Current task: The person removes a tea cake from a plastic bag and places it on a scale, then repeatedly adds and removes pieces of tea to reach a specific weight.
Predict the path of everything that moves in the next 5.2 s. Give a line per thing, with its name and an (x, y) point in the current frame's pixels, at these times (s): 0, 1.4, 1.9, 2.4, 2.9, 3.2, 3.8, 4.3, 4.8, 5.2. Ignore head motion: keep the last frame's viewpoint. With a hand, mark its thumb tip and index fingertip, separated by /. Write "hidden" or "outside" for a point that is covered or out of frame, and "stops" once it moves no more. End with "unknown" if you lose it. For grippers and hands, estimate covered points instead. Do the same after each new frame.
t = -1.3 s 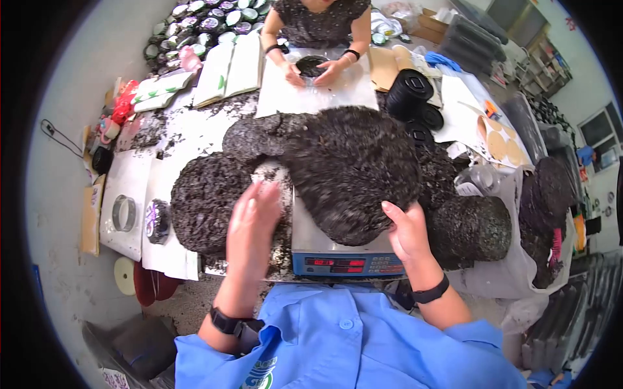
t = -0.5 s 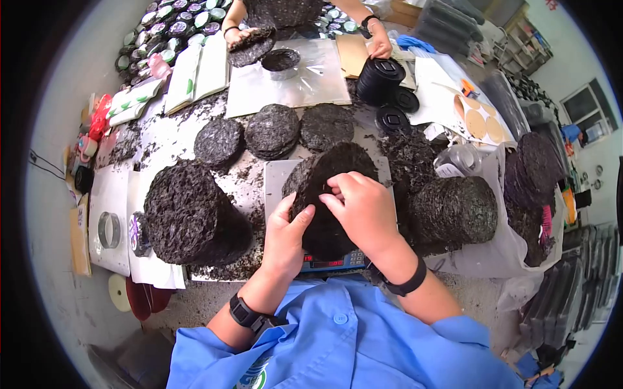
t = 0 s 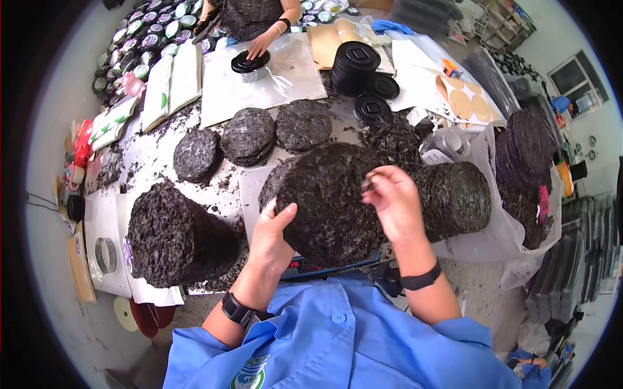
round dark tea cake: (333, 204) (310, 197) (310, 197) (310, 197) (292, 170) (309, 202) (307, 198) (274, 119) (279, 129) (279, 129)
round dark tea cake: (162, 233) (162, 233) (162, 233) (162, 233) (162, 233) (162, 233) (162, 233) (162, 233) (162, 233) (214, 212)
small dark tea piece: hidden hidden hidden (408, 151) (345, 170) hidden hidden hidden hidden hidden
left hand: (295, 203)/(300, 187) (303, 248)/(313, 215) (309, 246)/(316, 209) (312, 235)/(314, 209) (287, 223)/(283, 190) (305, 252)/(312, 219) (275, 204)/(257, 187) (205, 257)/(165, 219) (178, 271)/(158, 231) (201, 278)/(205, 263)
right hand: (375, 177)/(371, 172) (388, 233)/(394, 227) (374, 175)/(378, 148) (405, 153)/(402, 146) (344, 177)/(343, 164) (381, 169)/(379, 165) (332, 188)/(334, 179) (289, 105)/(286, 105) (275, 154)/(271, 156) (334, 163)/(329, 146)

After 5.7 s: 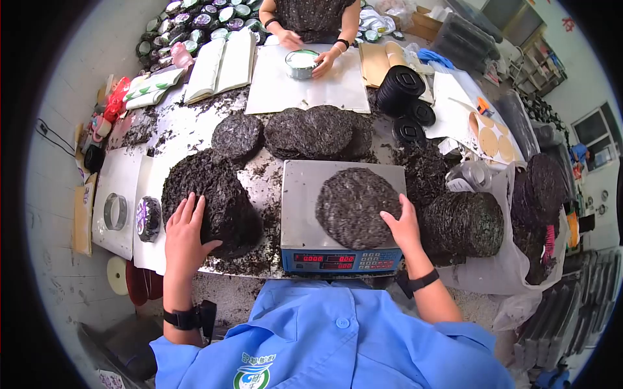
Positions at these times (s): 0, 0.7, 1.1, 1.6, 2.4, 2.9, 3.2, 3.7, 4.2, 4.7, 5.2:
round dark tea cake: (200, 194) (320, 191) (352, 208) (345, 203) (348, 200) (351, 201) (352, 200) (352, 200) (334, 186) (257, 130) (259, 132)
round dark tea cake: hidden (200, 200) (200, 200) (200, 200) (200, 200) (200, 200) (200, 200) (200, 200) (200, 200) (200, 200) (229, 146)
left hand: (215, 246)/(200, 197) (273, 204)/(275, 191) (288, 198)/(271, 166) (337, 257)/(361, 217) (333, 244)/(355, 214) (338, 242)/(355, 213) (329, 240)/(341, 217) (316, 229)/(314, 221) (316, 247)/(328, 207) (209, 242)/(201, 200) (179, 177)/(186, 164)
right hand: (386, 213)/(401, 196) (366, 207)/(363, 183) (409, 220)/(418, 202) (383, 225)/(388, 206) (412, 223)/(413, 222) (384, 220)/(387, 210) (403, 272)/(403, 267) (410, 208)/(409, 203) (366, 191)/(363, 181) (277, 124)/(285, 125) (267, 140)/(258, 125)

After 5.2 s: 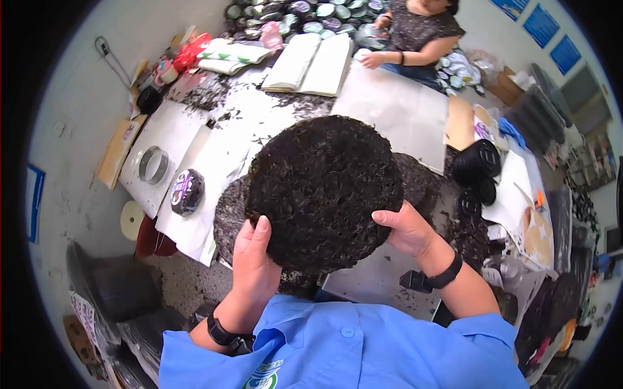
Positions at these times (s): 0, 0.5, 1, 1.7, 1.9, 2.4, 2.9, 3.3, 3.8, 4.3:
round dark tea cake: (324, 194) (407, 254) (406, 277) hidden hidden hidden hidden hidden hidden hidden
round dark tea cake: (243, 224) (243, 224) (264, 196) (417, 272) stops
round greenish-dark tea cake: (495, 319) (495, 319) (495, 319) (495, 319) (495, 319) (495, 319) (526, 330) (489, 290) (424, 281) (499, 320)
left hand: (262, 217)/(271, 200) (269, 274)/(269, 233) (238, 249)/(234, 221) (346, 291)/(337, 243) (382, 303)/(386, 250) (375, 300)/(406, 275) (378, 293)/(404, 275) (376, 289)/(401, 276) (404, 272)/(404, 262) (387, 299)/(413, 276)
right hand: (373, 215)/(361, 181) (417, 292)/(417, 267) (395, 320)/(416, 279) (422, 319)/(449, 292) (484, 325)/(518, 312) (483, 334)/(498, 320) (516, 347)/(523, 341) (480, 323)/(491, 313) (417, 320)/(415, 305) (491, 352)/(502, 334)

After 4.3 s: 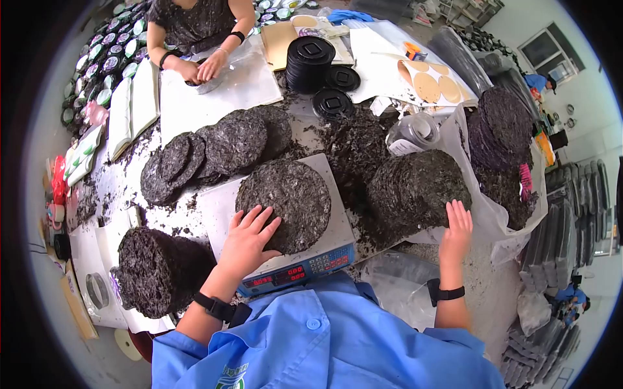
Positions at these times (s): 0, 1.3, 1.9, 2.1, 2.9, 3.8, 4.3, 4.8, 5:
round dark tea cake: (283, 206) (283, 206) (283, 206) (283, 206) (289, 203) (180, 166) stops
round dark tea cake: (145, 271) (145, 271) (145, 271) (145, 271) (145, 271) (145, 271) (161, 229) (267, 212) (267, 212)
torn flat tea piece: hidden (281, 197) (270, 234) (270, 234) hidden hidden hidden hidden hidden
left hand: (277, 255)/(279, 218) (285, 232)/(280, 205) (234, 217)/(221, 192) (255, 221)/(231, 198) (237, 209)/(235, 205) (170, 309)/(143, 276) (126, 279)/(127, 261) (170, 312)/(147, 275) (158, 308)/(143, 277)
right hand: (455, 227)/(450, 201) (294, 224)/(295, 216) (449, 190)/(466, 174) (336, 206)/(350, 175) (317, 197)/(322, 189) (193, 153)/(205, 145) (180, 233)/(181, 205) (334, 220)/(340, 197) (401, 221)/(427, 187)

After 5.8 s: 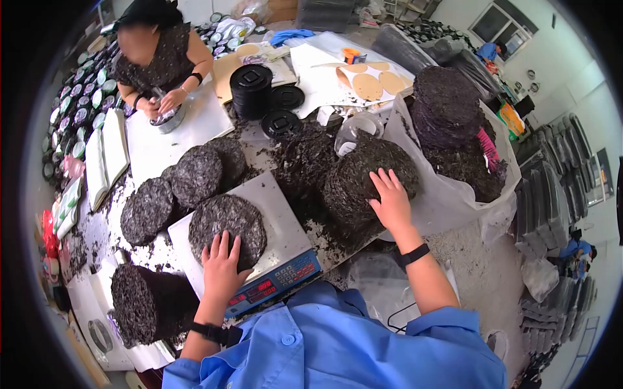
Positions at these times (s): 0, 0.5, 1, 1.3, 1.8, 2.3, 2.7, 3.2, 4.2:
round dark tea cake: (228, 232) (228, 232) (228, 232) (228, 232) (156, 257) (164, 244) (243, 238) stops
round greenish-dark tea cake: (381, 173) (381, 173) (381, 173) (381, 173) (289, 187) (230, 246) hidden hidden hidden
left hand: (249, 272)/(237, 237) (238, 269)/(235, 240) (236, 268)/(236, 239) (233, 269)/(232, 239) (149, 290)/(142, 276) (172, 288)/(163, 275) (234, 286)/(224, 254) (184, 296)/(170, 270) (242, 284)/(248, 247)
right hand: (373, 199)/(373, 174) (332, 243)/(322, 226) (382, 215)/(392, 182) (395, 206)/(394, 183) (305, 232)/(304, 220) (362, 204)/(380, 167) (370, 202)/(376, 174) (364, 202)/(370, 170) (332, 238)/(336, 237)

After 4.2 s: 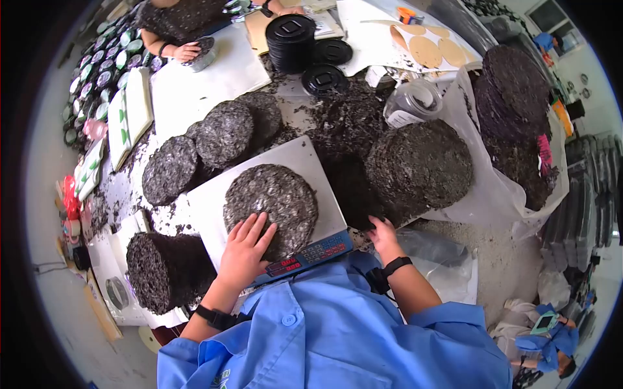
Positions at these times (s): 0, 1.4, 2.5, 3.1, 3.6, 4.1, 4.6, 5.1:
round dark tea cake: (271, 211) (271, 211) (265, 216) (248, 225) (248, 225) (176, 205) (270, 220) (270, 220)
torn flat tea piece: hidden hidden hidden hidden (284, 183) (253, 219) hidden hidden
left hand: (264, 263)/(274, 225) (262, 262)/(268, 229) (215, 260)/(186, 233) (227, 252)/(203, 223) (269, 274)/(254, 234) (186, 254)/(179, 236) (263, 263)/(270, 243) (267, 262)/(270, 239)
right hand: (369, 215)/(373, 213) (418, 189)/(436, 164) (301, 232)/(308, 211) (290, 257)/(274, 219) (308, 216)/(307, 193) (303, 241)/(282, 224) (340, 175)/(336, 149) (338, 137)/(334, 131)

